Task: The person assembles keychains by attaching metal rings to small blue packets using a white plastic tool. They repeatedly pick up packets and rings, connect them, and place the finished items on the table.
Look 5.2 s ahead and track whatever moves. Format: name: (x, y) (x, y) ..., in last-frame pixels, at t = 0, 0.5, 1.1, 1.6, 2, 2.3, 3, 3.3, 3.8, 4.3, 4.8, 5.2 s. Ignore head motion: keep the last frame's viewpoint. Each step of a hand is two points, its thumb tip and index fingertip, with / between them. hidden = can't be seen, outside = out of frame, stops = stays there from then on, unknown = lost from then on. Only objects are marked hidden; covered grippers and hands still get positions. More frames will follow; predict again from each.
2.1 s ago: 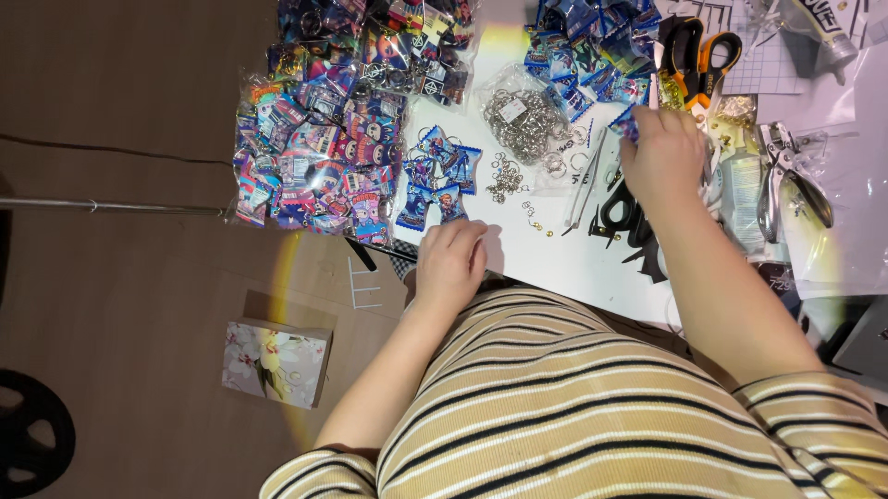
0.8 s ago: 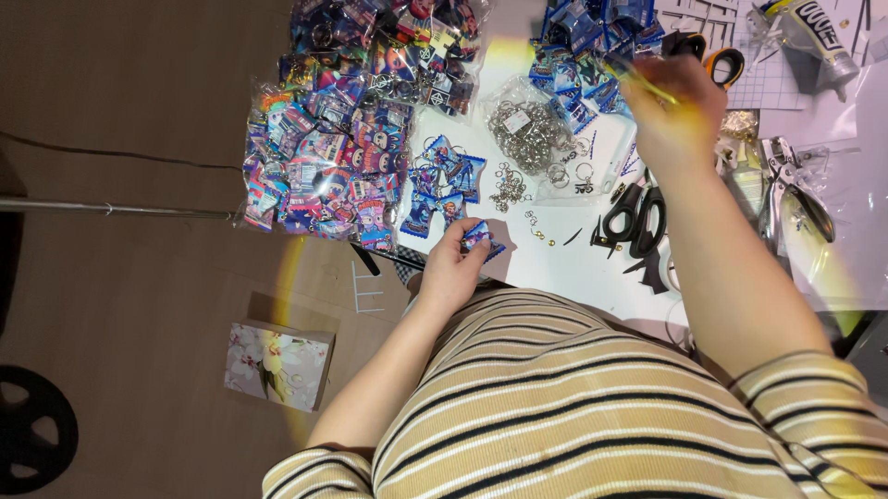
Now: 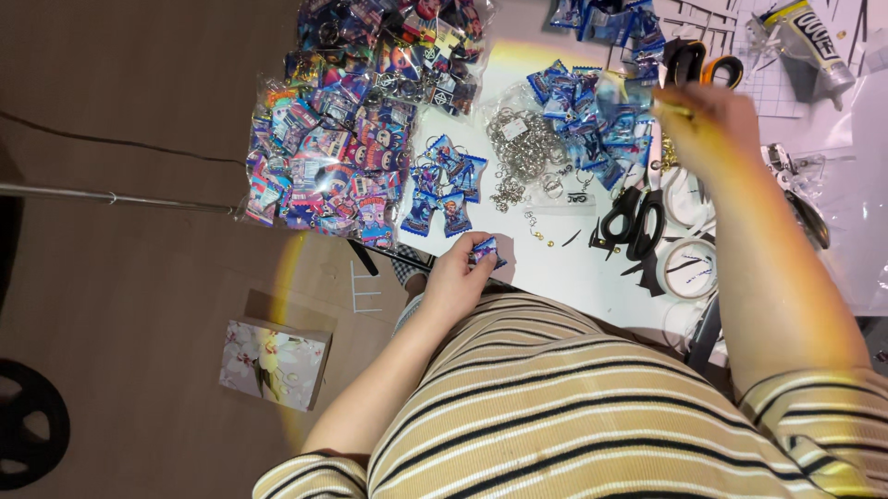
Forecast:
small blue packet: (484, 251) (465, 277) (461, 285) (449, 295) (445, 290) (457, 291) (473, 295) (471, 290) (474, 290) (476, 281) (465, 275) (465, 274)
white plastic tool: (652, 103) (602, 25) (639, 34) (601, 39) (610, 25) (538, 32) (694, 44) (673, 83) (659, 62) (670, 123) (596, 112) (571, 69)
pile of blue packets: (599, 111) (589, 117) (586, 115) (581, 115) (585, 112) (582, 114) (603, 127) (603, 128) (599, 131) (597, 140) (587, 146) (588, 150)
left hand: (491, 256)/(489, 241) (474, 282)/(471, 267) (469, 290)/(466, 274) (456, 303)/(453, 285) (453, 297)/(451, 280) (463, 298)/(462, 281) (482, 301)/(481, 286) (479, 298)/(477, 282) (481, 298)/(481, 279) (484, 289)/(482, 271) (472, 284)/(472, 263) (468, 284)/(471, 260)
right hand: (658, 109)/(653, 89) (609, 30)/(601, 24) (653, 32)/(645, 33) (611, 33)/(608, 16) (620, 15)/(613, 15) (555, 44)/(543, 27) (697, 43)/(695, 26) (677, 91)/(669, 73) (675, 72)/(663, 52) (678, 126)/(671, 113) (610, 131)/(606, 118) (585, 74)/(584, 60)

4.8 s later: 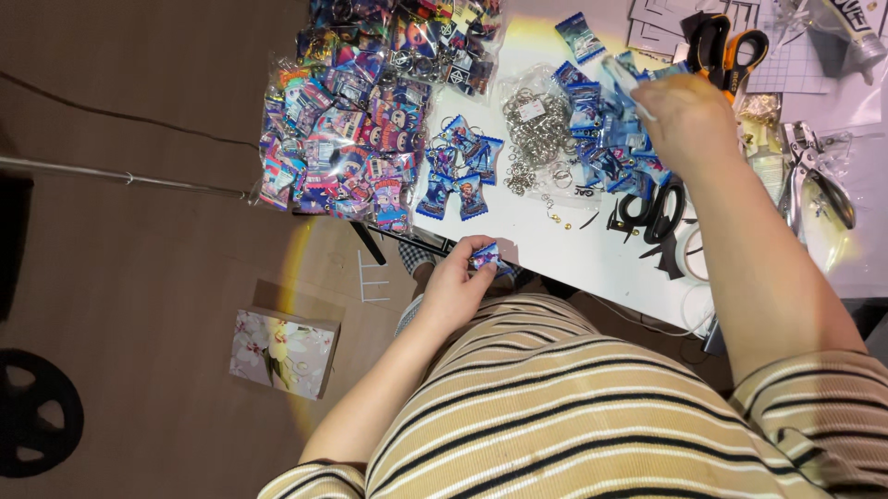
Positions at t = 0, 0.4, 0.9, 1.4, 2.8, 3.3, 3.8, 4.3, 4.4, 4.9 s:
small blue packet: (484, 256) (485, 256) (488, 247) (490, 244) (508, 247) (518, 249) (496, 235) (536, 229) (539, 229) (530, 226)
white plastic tool: (626, 83) (601, 38) (685, 136) (645, 157) stops
metal key ring with chain: hidden hidden hidden hidden (562, 198) (543, 218) (526, 227) (556, 214) stops
left hand: (492, 265)/(491, 245) (488, 265)/(490, 241) (493, 253)/(487, 235) (491, 243)/(479, 230) (514, 223)/(516, 214) (528, 223)/(531, 220) (521, 231)/(523, 228) (525, 233)/(538, 205) (536, 229)/(544, 209) (518, 151)/(518, 156)
right hand: (634, 106)/(630, 93) (608, 48)/(606, 32) (684, 146)/(687, 128) (651, 204)/(643, 181) (587, 191)/(586, 185) (561, 208)/(556, 198) (529, 231)/(527, 225) (566, 215)/(566, 205) stops

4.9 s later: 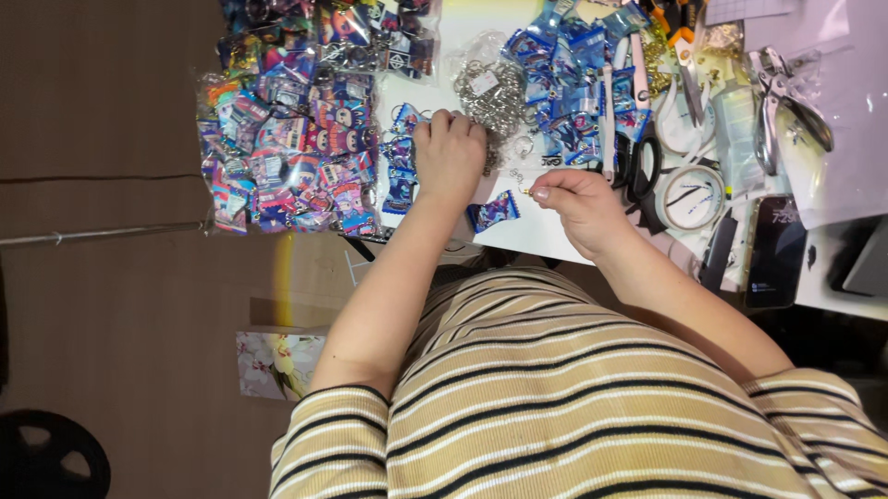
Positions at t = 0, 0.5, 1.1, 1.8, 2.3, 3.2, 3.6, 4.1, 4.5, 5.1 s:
left hand: (473, 133)/(474, 138) (470, 133)/(468, 137) (472, 156)/(473, 144) (481, 176)/(484, 159) (517, 220)/(510, 158) (511, 205)/(504, 156) (513, 203)/(505, 154) (511, 205)/(506, 158) (514, 205)/(511, 167) (517, 204)/(515, 187)
right hand: (534, 192)/(534, 182) (530, 191)/(530, 183) (535, 191)/(534, 185) (541, 220)/(547, 216) (548, 213)/(555, 210) stops

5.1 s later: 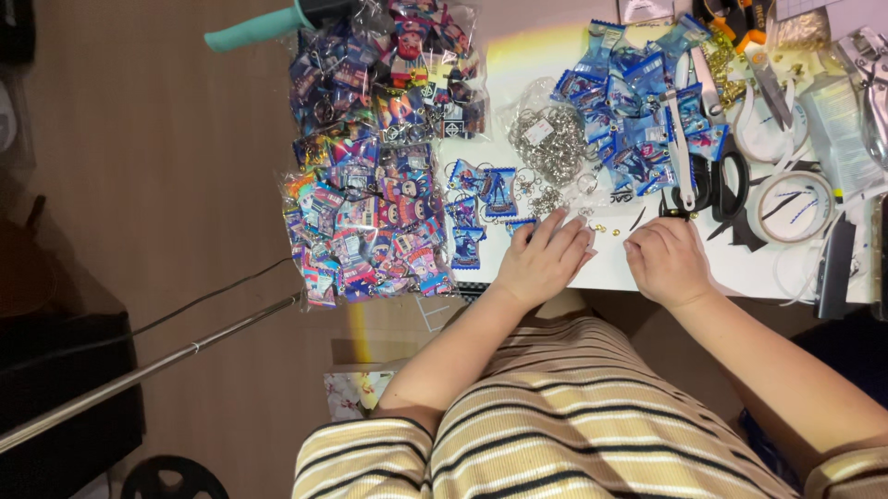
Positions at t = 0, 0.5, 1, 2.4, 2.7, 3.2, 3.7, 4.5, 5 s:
metal key ring with chain: hidden hidden hidden (619, 265) (620, 261) (559, 211) (552, 218) stops
left hand: (594, 251)/(588, 232) (590, 248)/(585, 227) (525, 240)/(524, 223) (544, 202)/(551, 192) (536, 207)/(546, 195) (533, 213)/(540, 205) (541, 217)/(542, 207) (541, 216)/(544, 210) (540, 217)/(540, 216)
right hand: (627, 243)/(632, 241) (626, 244)/(631, 241) (629, 268)/(630, 265) (622, 255)/(621, 250) (624, 253)/(623, 248) (565, 206)/(560, 197) (554, 213)/(552, 204) stops

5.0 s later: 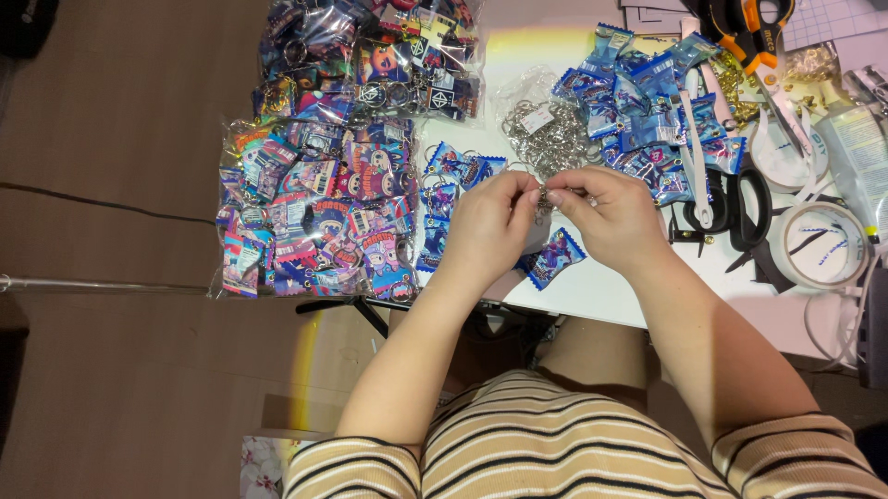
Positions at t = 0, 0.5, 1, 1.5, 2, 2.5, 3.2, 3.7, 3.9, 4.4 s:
metal key ring with chain: (545, 202) (556, 203) (567, 210) (555, 213) (543, 216) (530, 220) (530, 216) (541, 267) (541, 270) (559, 247)
small metal jump ring: (541, 190) (539, 191) hidden hidden hidden (526, 215) (528, 211) (556, 245) (559, 251) (558, 238)
left hand: (534, 190)/(535, 193) (527, 192)/(533, 191) (524, 197)/(529, 195) (512, 204)/(511, 207) (496, 206)/(498, 208) (516, 223)/(517, 213) (522, 215)/(529, 212) (549, 245)/(560, 243) (552, 249)/(565, 248) (558, 248)/(558, 228)
right hand: (552, 192)/(551, 186) (564, 199)/(558, 184) (575, 221)/(551, 172) (558, 219)/(570, 219) (538, 209)/(541, 202) (535, 214)/(535, 211) (533, 230)/(536, 215) (553, 241)/(552, 239) (559, 248)/(558, 246) (566, 234)/(566, 237)

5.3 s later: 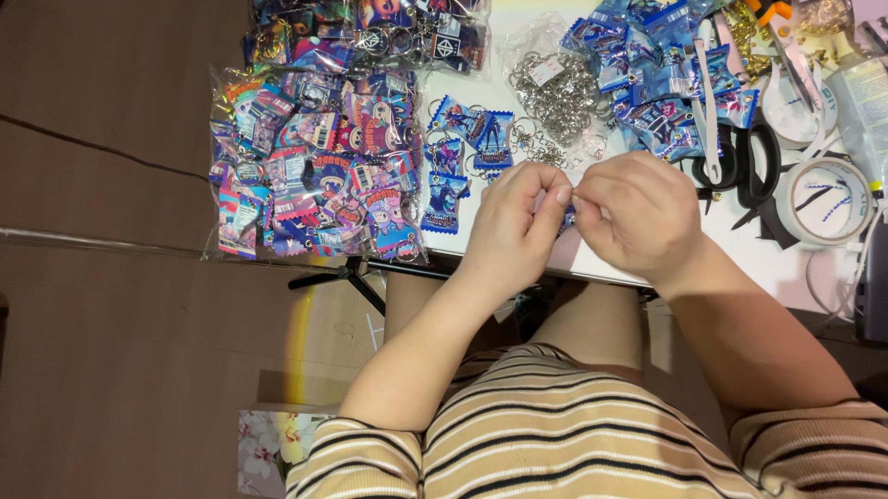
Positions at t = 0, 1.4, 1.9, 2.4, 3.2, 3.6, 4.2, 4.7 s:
small blue packet: (565, 216) (572, 201) (554, 203) (567, 209) (557, 220) (560, 270) (557, 255) (554, 264)
metal key ring with chain: (572, 198) (583, 198) (620, 206) (607, 213) (560, 221) (548, 258) (554, 252) (549, 261)
small metal jump ring: (572, 193) (577, 196) (580, 195) (582, 206) (569, 220) (558, 240) (566, 227) (564, 235)
left hand: (564, 188)/(565, 193) (559, 211)/(568, 190) (561, 208)/(569, 194) (562, 219)/(566, 214) (548, 223)/(553, 212) (552, 248)/(571, 242) (555, 235)/(562, 226) (555, 242)/(566, 235)
right hand: (575, 190)/(576, 198) (585, 197)/(582, 194) (588, 193)/(588, 193) (583, 212)/(588, 214) (597, 232)/(598, 212) (595, 236)/(588, 230) (576, 223)/(593, 231) (575, 245)/(574, 227)

